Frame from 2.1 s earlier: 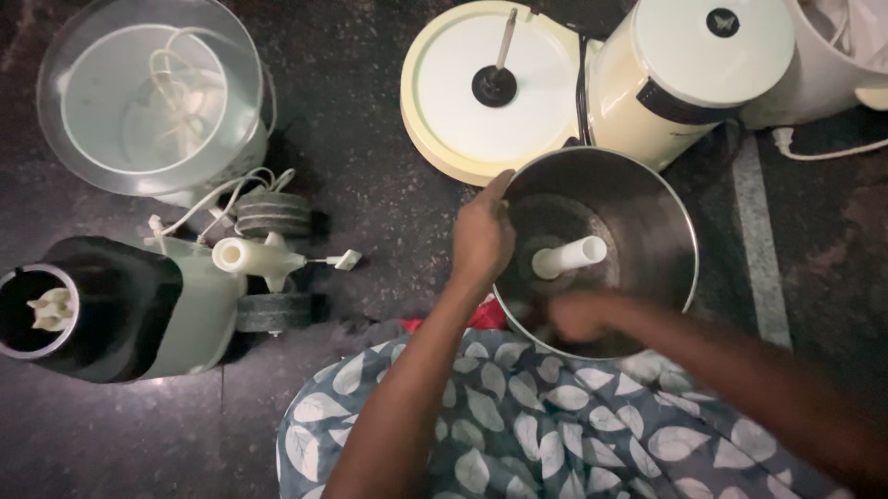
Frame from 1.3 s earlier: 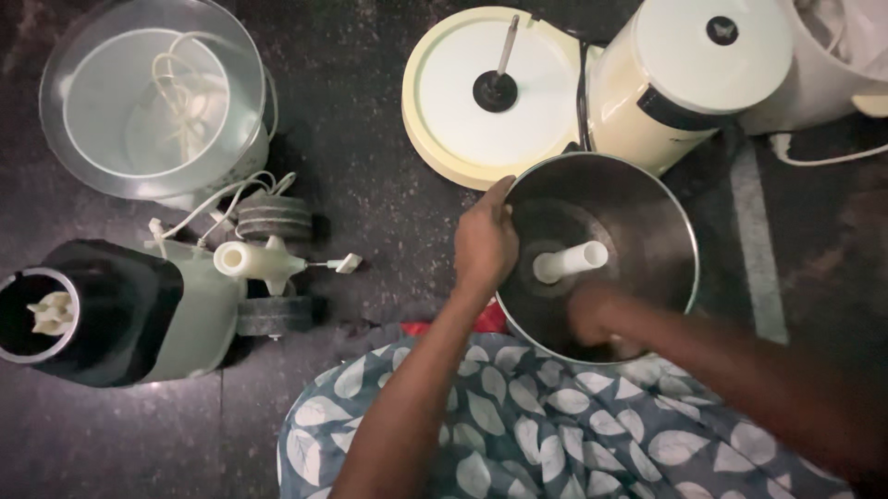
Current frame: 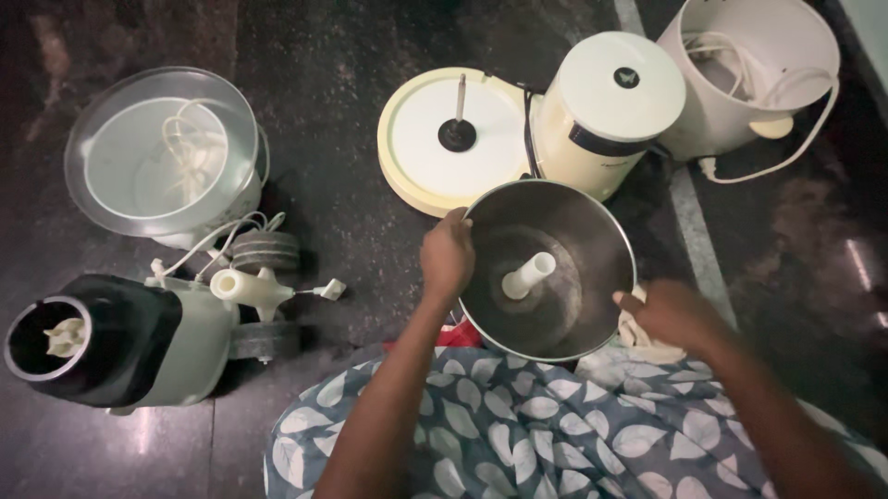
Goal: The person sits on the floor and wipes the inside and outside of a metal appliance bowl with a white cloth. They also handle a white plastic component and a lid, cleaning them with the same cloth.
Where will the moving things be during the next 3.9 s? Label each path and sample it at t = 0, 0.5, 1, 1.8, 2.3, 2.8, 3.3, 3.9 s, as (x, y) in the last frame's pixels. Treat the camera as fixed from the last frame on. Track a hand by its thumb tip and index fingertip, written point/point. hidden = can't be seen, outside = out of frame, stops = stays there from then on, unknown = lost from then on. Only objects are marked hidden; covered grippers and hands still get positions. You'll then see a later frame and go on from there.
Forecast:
steel grinder bowl with white centre post: (547, 270) (550, 272) (542, 276) (517, 279) (523, 296) (539, 296) (552, 303) (571, 303)
white cloth: (638, 330) (641, 337) (646, 339) (653, 277) (611, 289) (598, 259) (600, 252) (603, 242)
left hand: (467, 222)/(467, 211) (522, 284)/(500, 240) (577, 323)/(570, 311) (554, 297)/(538, 287) (558, 259)/(582, 262) (566, 266)/(602, 274) (543, 256)/(579, 271) (531, 262)/(524, 264)
right hand: (620, 296)/(639, 315) (622, 281)/(638, 293) (622, 289)/(640, 300) (619, 294)/(638, 303) (608, 333)/(616, 304) (608, 279)/(616, 253) (608, 255)/(611, 235) (610, 241)/(616, 231)

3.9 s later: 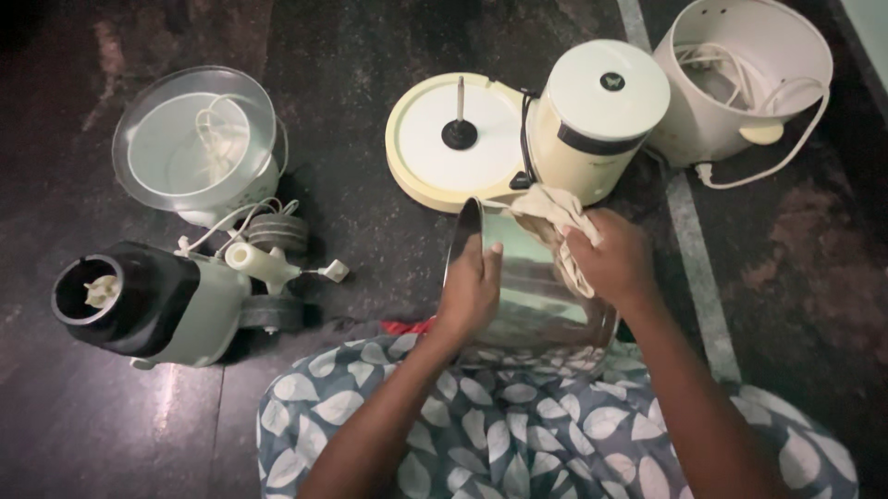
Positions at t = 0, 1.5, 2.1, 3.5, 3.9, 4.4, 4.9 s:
steel grinder bowl with white centre post: (530, 286) (501, 271) (502, 264) (511, 280) (511, 273) (513, 281) (513, 269)
white cloth: (561, 229) (539, 217) (494, 210) (502, 210) (493, 268) (496, 206) (533, 224)
left hand: (493, 245)/(490, 248) (443, 221)/(450, 210) (452, 252)/(448, 242) (461, 222)/(467, 205) (459, 221)/(467, 206) (456, 224)/(466, 211) (463, 244)/(455, 216)
right hand: (566, 228)/(574, 220) (550, 217)/(552, 200) (503, 220)/(511, 199) (507, 197)/(514, 195) (506, 313)/(504, 268) (506, 211)/(511, 200) (542, 241)/(543, 222)

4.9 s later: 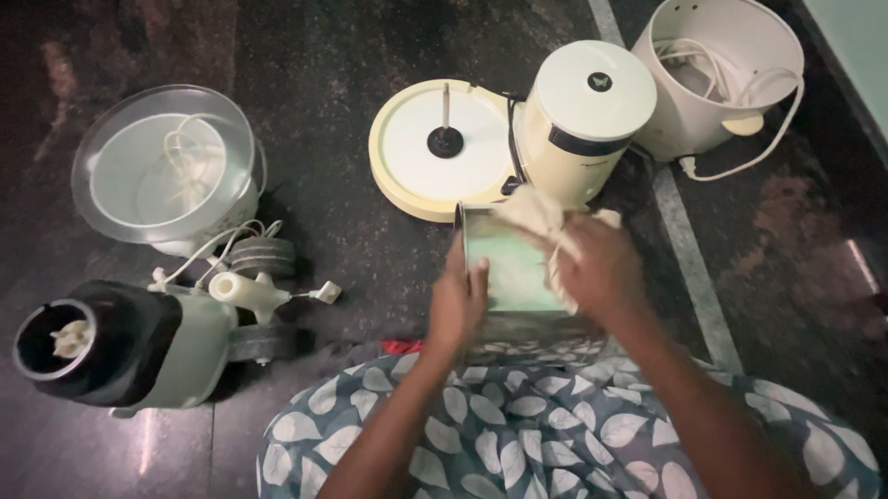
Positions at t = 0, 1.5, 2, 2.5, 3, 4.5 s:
white cloth: (549, 233) (500, 258) (494, 212) (566, 223) (524, 183) (486, 199)
left hand: (479, 261)/(466, 232) (459, 237)/(463, 220) (462, 236)/(457, 213) (464, 235)/(456, 210) (466, 284)/(469, 286) (461, 245)/(445, 213)
right hand: (561, 250)/(560, 230) (516, 303)/(504, 267) (506, 212)/(503, 198) (583, 232)/(575, 202) (535, 181)/(536, 176) (499, 197)/(499, 196)

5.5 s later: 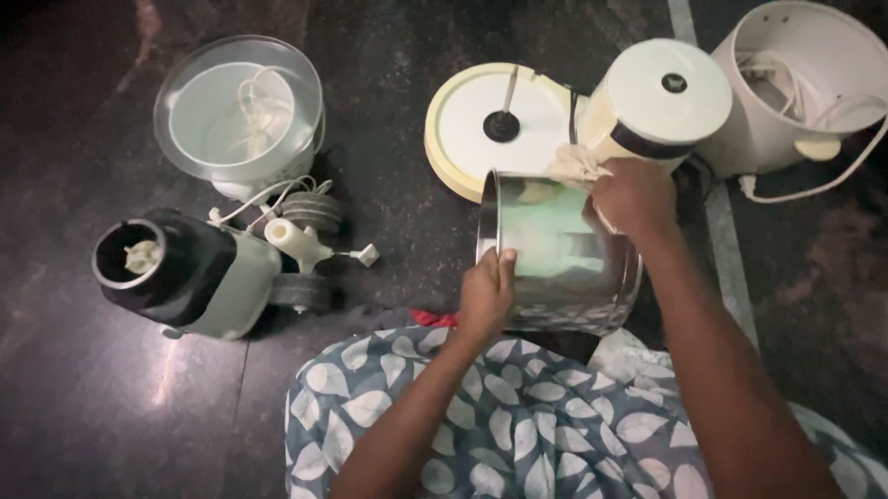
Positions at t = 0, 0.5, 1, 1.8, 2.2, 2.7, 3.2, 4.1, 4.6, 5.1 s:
steel grinder bowl with white centre post: (559, 251) (562, 275) (569, 270) (558, 261) (546, 259) (552, 256) (556, 250) (556, 257) (569, 252) (556, 261)
white cloth: (581, 173) (582, 228) (548, 233) (583, 190) (599, 203) (568, 235) (531, 178) (546, 204) (663, 209) (544, 212)
left hand: (510, 255)/(508, 271) (512, 241)/(511, 224) (527, 235)/(528, 226) (542, 263)/(533, 271) (537, 247)/(529, 259) (530, 233)/(535, 239) (535, 234)/(535, 246) (544, 239)/(539, 235) (554, 278)/(545, 285) (541, 235)/(537, 255)
right hand: (606, 182)/(609, 183) (601, 257)/(599, 226) (560, 288)/(558, 254) (599, 197)/(601, 178) (624, 221)/(620, 195) (586, 284)/(581, 251) (553, 215)/(546, 181) (569, 245)/(566, 217) (665, 223)/(656, 217) (559, 265)/(557, 232)

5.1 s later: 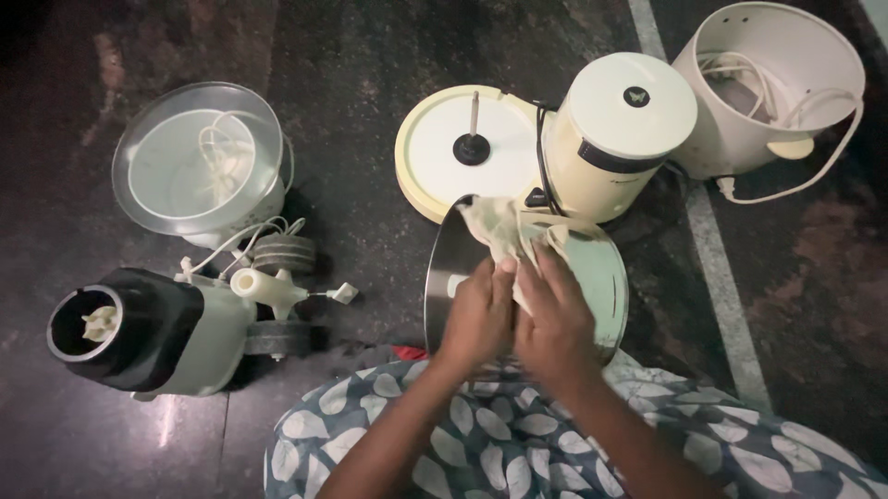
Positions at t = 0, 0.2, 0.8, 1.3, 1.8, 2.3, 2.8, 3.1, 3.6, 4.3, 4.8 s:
steel grinder bowl with white centre post: (526, 284) (525, 290) (519, 288) (524, 279) (509, 277) (541, 288) stops
white cloth: (508, 236) (569, 221) (576, 246) (589, 245) (599, 245) (623, 233) (621, 240) (617, 239) (617, 236) (552, 234) (517, 288)
left hand: (507, 259)/(507, 278) (506, 266)/(503, 283) (479, 248)/(479, 253) (482, 244)/(482, 250) (565, 318)/(546, 314) (594, 375)/(593, 356) (588, 369)/(581, 360) (590, 366)/(581, 362) (590, 376)/(586, 365) (473, 247)/(463, 218) (464, 250)/(467, 221)
right hand: (528, 288)/(522, 255) (585, 230)/(586, 214) (591, 287)/(596, 246) (590, 268)/(568, 269) (619, 268)/(609, 273) (618, 255)/(632, 241) (614, 269)/(623, 248) (611, 268)/(627, 242) (613, 265)/(625, 249) (562, 271)/(546, 245) (470, 294)/(471, 286)

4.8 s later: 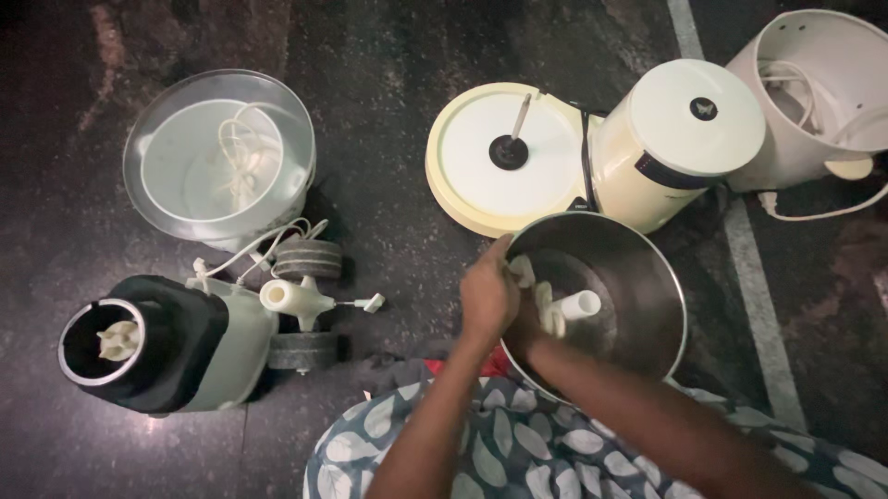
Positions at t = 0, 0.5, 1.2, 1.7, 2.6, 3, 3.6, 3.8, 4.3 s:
white cloth: (540, 298) (553, 308) (539, 368) (587, 359) (573, 324) (601, 292) (594, 288) (590, 287) (653, 327)
right hand: (490, 302)/(491, 294) (493, 318)/(494, 311) (508, 327)/(503, 316) (589, 367)/(574, 360) (600, 321)/(586, 296) (627, 311)/(604, 283) (615, 331)/(599, 310) (605, 324)/(597, 312) (653, 324)/(640, 303)

